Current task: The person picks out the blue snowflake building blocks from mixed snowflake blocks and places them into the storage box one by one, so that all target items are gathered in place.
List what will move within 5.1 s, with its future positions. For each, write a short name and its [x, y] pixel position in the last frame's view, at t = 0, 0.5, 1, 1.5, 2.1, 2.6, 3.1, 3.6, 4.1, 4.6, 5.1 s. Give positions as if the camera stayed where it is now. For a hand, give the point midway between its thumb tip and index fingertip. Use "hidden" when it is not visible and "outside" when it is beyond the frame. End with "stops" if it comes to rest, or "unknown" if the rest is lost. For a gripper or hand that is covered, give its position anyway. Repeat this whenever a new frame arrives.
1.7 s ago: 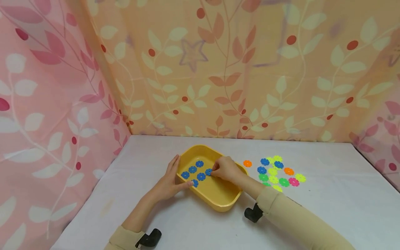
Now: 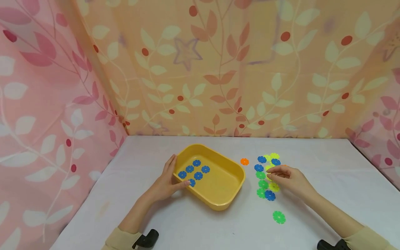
blue snowflake block: [270, 196] [270, 196] [270, 196] [271, 196] [266, 190] [233, 175] [204, 189] [203, 192] stops
right hand: [267, 175] [275, 194] [276, 198] [276, 199] [271, 194] [238, 178] [207, 188] [205, 192] [205, 190] [228, 160] [257, 159]

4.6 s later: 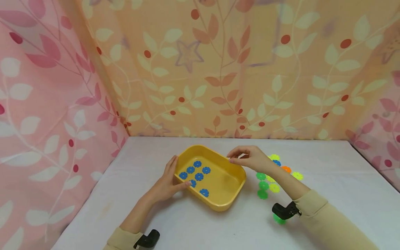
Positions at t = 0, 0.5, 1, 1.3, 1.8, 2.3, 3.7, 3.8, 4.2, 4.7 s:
blue snowflake block: [259, 169] [259, 169] [259, 169] [259, 169] [260, 169] [257, 168] [210, 183] stops
right hand: [229, 161] [258, 160] [265, 170] [264, 171] [264, 172] [262, 171] [213, 184] stops

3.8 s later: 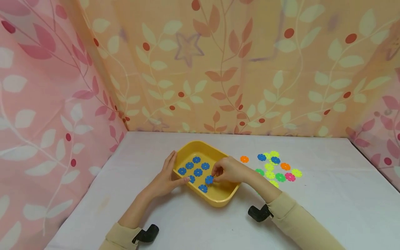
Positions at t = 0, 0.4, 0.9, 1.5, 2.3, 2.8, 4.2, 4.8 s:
right hand: [212, 180] [213, 181] [213, 182] [220, 160] [272, 150] [280, 161] [279, 164] [274, 163]

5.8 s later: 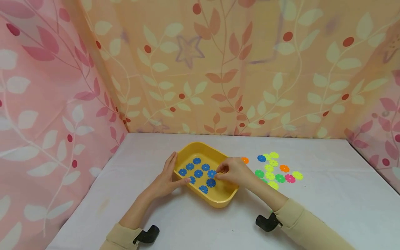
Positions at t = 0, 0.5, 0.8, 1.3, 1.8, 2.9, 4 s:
blue snowflake block: [262, 158] [262, 158] [262, 158] [262, 158] [262, 158] [262, 158] [219, 191]
right hand: [216, 177] [219, 177] [219, 177] [229, 163] [261, 149] [263, 159] [219, 189]

